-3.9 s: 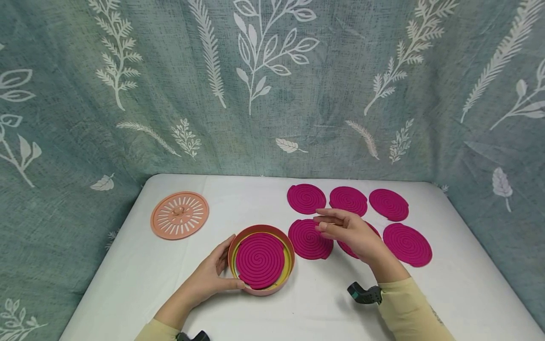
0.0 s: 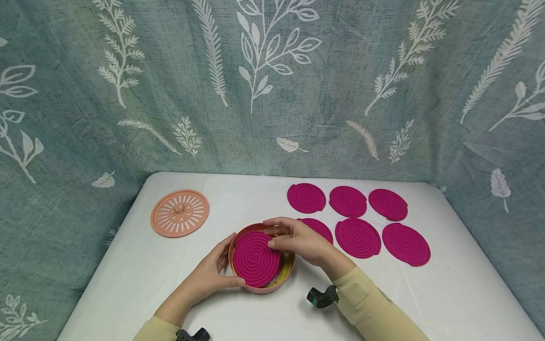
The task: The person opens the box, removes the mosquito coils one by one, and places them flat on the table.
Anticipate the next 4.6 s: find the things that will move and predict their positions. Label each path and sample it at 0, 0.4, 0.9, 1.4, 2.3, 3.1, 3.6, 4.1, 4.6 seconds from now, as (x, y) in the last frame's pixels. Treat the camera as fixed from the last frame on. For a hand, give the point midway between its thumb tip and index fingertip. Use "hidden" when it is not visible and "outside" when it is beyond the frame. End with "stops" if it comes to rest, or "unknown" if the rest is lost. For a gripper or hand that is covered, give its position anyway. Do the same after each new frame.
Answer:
magenta spiral mosquito coil: (256, 259) (257, 259) (259, 259) (259, 259) (269, 247) (296, 249) (314, 261) (326, 274) (323, 285)
right hand: (273, 231) (273, 235) (275, 239) (276, 238) (291, 231) (319, 234) (337, 244) (347, 258) (344, 267)

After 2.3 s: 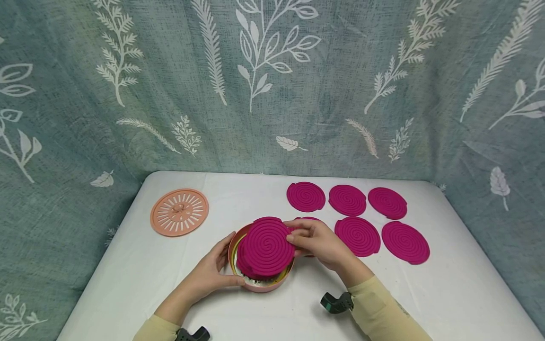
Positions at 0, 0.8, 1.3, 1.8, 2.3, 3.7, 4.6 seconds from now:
magenta spiral mosquito coil: (268, 246) (296, 248) (314, 259) (326, 273) (323, 284) (321, 289) (319, 291)
right hand: (291, 230) (318, 232) (336, 243) (347, 256) (344, 265) (340, 270) (347, 268)

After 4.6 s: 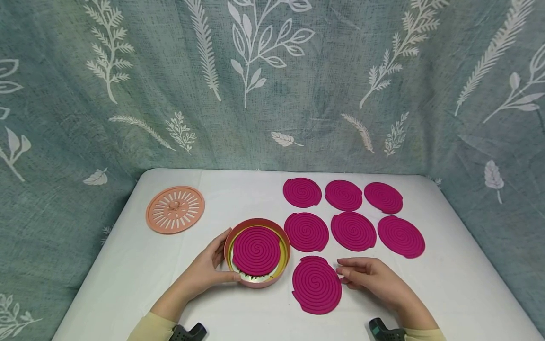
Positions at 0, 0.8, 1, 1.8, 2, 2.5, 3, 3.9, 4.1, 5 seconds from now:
right hand: (343, 263) (344, 252) (339, 243) (274, 228) (264, 230) (256, 234) (254, 232) (268, 224) (271, 224) (275, 230)

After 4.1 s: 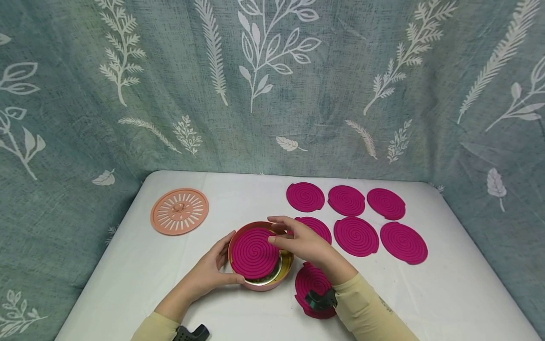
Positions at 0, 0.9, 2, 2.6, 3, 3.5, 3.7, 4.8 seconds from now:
magenta spiral mosquito coil: (255, 253) (258, 258) (259, 257) (261, 251) (269, 248) (282, 244) (292, 244) (335, 254)
right hand: (275, 227) (279, 233) (280, 237) (285, 233) (293, 231) (308, 229) (318, 229) (362, 244)

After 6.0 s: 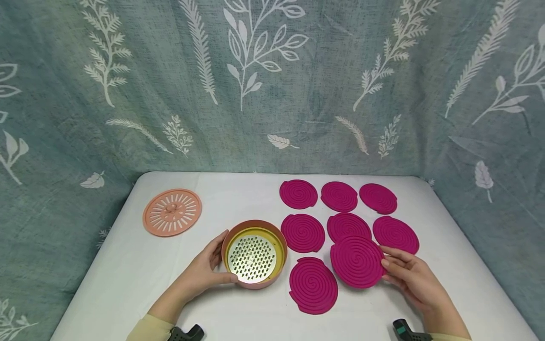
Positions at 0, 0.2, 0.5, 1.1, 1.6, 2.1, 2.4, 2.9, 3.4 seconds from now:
magenta spiral mosquito coil: (358, 261) (361, 265) (362, 271) (366, 277) stops
right hand: (384, 252) (387, 254) (387, 258) (388, 265) (391, 266) (396, 266) stops

